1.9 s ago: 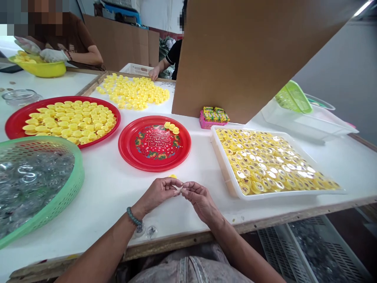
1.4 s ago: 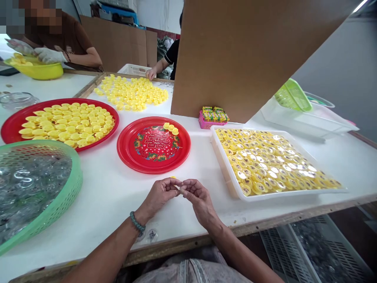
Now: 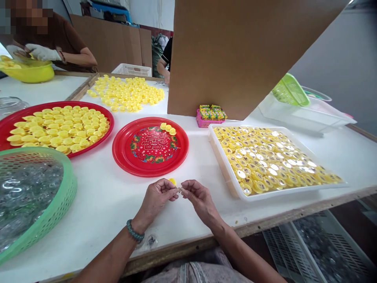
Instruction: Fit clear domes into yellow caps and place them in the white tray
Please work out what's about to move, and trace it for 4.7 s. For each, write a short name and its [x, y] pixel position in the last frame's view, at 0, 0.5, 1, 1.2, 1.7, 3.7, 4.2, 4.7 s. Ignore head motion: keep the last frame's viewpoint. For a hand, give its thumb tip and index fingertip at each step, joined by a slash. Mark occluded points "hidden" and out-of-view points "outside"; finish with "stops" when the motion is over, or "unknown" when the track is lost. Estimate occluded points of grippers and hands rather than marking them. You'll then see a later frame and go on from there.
yellow plastic cap: [173, 182] [173, 182] [177, 189] [179, 192] [181, 189] hidden hidden hidden
clear dome with picture: [180, 190] [181, 195] [194, 193] [195, 194] [183, 187] hidden hidden hidden
small glue applicator: [177, 189] hidden hidden hidden hidden hidden hidden [187, 182]
left hand: [180, 189]/[176, 189] [181, 192]/[178, 193] [177, 191]/[186, 186] [174, 197]/[186, 185] [177, 189]/[182, 179] unknown
right hand: [183, 190]/[182, 186] [181, 201]/[178, 190] [194, 200]/[190, 188] [195, 200]/[191, 189] [186, 190]/[181, 186] [312, 142]/[312, 138] [294, 144]/[295, 144] [290, 137]/[286, 132]

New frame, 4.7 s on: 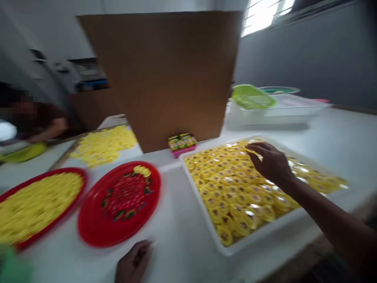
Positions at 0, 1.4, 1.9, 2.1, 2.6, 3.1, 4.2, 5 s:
yellow plastic cap: [146, 173] [129, 198] [120, 282] outside outside outside [122, 275] [125, 275]
clear dome with picture: outside outside outside outside outside [140, 272] [145, 262] [142, 265]
small glue applicator: [151, 245] [142, 251] [102, 273] [91, 282] [122, 243] [128, 272] [125, 262] hidden
left hand: [150, 253]/[151, 250] [141, 251]/[144, 254] [103, 270]/[106, 271] [93, 278]/[97, 279] [124, 242]/[126, 245] [125, 275]/[135, 267] [126, 263]/[132, 260] [133, 266]/[135, 262]
right hand: [246, 156]/[241, 151] [132, 198]/[134, 191] [136, 273]/[130, 265] outside outside [138, 279]/outside [139, 274]/[134, 260] [140, 267]/[138, 270]

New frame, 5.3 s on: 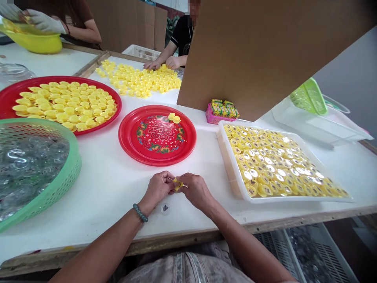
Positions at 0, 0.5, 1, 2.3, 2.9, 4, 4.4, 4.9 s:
yellow plastic cap: [177, 185] [181, 184] [182, 184] [180, 185] [182, 184] [185, 186] stops
right hand: [181, 187]/[176, 185] [184, 186]/[180, 182] [183, 188]/[180, 180] [187, 188]/[179, 169] [185, 186]/[182, 181] [188, 190]/[188, 176] [187, 187]/[182, 183] [185, 190]/[185, 179]

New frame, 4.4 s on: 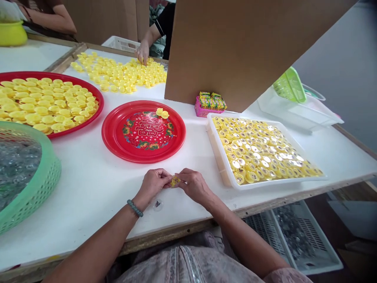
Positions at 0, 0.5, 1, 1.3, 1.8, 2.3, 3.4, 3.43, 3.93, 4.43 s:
clear dome with picture: [176, 181] [175, 179] [176, 179] [184, 179] [179, 178] [177, 178] [177, 181] stops
small glue applicator: [170, 173] [170, 173] [170, 175] [168, 172] [176, 179] [174, 176] hidden hidden hidden [170, 174]
left hand: [176, 176]/[172, 178] [174, 173]/[171, 176] [175, 174]/[173, 177] [171, 172]/[171, 173] [177, 179]/[181, 178] [179, 177]/[179, 178] [174, 176]/[175, 176] [174, 176]/[175, 176] [178, 178]/[175, 179] [175, 173]/[172, 173]
right hand: [178, 181]/[172, 178] [176, 184]/[176, 173] [178, 183]/[175, 175] [183, 183]/[181, 173] [180, 182]/[179, 171] [179, 184]/[175, 174] [179, 182]/[175, 180] [178, 182]/[175, 180] [176, 184]/[178, 186] [180, 188]/[180, 172]

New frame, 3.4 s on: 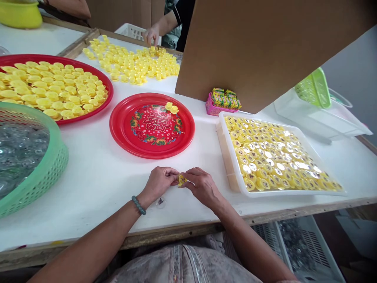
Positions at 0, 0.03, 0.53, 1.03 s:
right hand: [184, 182]/[180, 179] [184, 182]/[181, 180] [181, 183]/[183, 186] [185, 188]/[187, 171]

